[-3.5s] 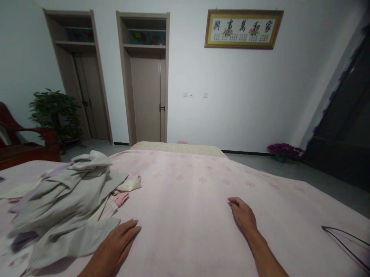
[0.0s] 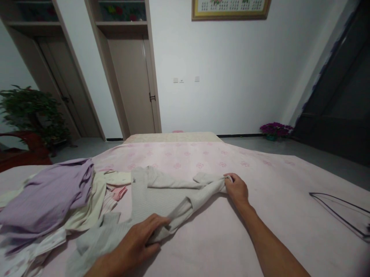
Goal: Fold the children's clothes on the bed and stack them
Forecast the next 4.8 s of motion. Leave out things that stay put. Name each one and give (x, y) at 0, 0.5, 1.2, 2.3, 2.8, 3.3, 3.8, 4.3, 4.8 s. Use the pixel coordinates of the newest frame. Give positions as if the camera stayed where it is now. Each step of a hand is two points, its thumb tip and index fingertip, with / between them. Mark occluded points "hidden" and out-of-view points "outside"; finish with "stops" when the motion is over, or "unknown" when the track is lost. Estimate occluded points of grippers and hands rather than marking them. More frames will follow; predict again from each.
light grey ribbed long-sleeve shirt: (159, 203) (161, 205) (163, 201) (201, 186) (196, 193) (200, 197) stops
left hand: (152, 246)/(168, 224) (131, 260)/(149, 244) (130, 258)/(146, 244) (162, 149)/(160, 153) (167, 159)/(169, 157) (187, 173)/(184, 166) stops
right hand: (226, 180)/(223, 177) (201, 180)/(200, 173) (216, 197)/(209, 189) (236, 138)/(238, 142) (226, 152)/(227, 157) (254, 176)/(255, 175) (266, 164)/(265, 161) (219, 168)/(220, 163) (257, 169)/(261, 166)

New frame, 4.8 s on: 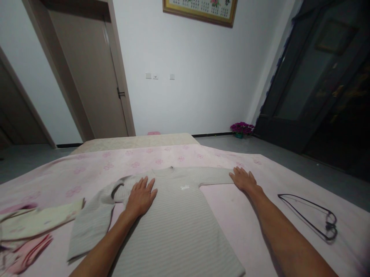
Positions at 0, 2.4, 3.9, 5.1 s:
left hand: (155, 190)/(153, 180) (43, 207)/(40, 201) (69, 195)/(64, 191) (148, 185)/(146, 177)
right hand: (231, 173)/(234, 169) (193, 189)/(195, 180) (193, 190)/(195, 181) (172, 175)/(179, 168)

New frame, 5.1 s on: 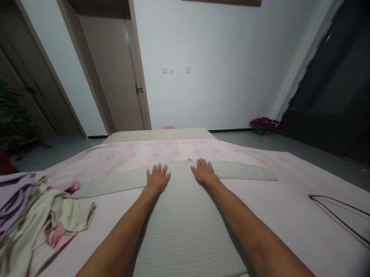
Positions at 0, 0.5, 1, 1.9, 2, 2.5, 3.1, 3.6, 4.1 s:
light grey ribbed long-sleeve shirt: (186, 208) (186, 208) (186, 208) (189, 215) (189, 215) (187, 218) stops
left hand: (169, 174)/(166, 167) (180, 214)/(179, 197) (157, 243)/(156, 218) (148, 265)/(147, 227) (145, 266)/(147, 232) (155, 266)/(157, 231) (166, 234)/(167, 217) (174, 224)/(169, 202) (174, 224)/(170, 201)
right hand: (191, 167)/(198, 161) (192, 195)/(196, 182) (221, 209)/(223, 192) (236, 222)/(236, 205) (237, 222)/(237, 209) (230, 221)/(230, 203) (214, 229)/(216, 204) (219, 222)/(223, 203) (190, 206)/(192, 190)

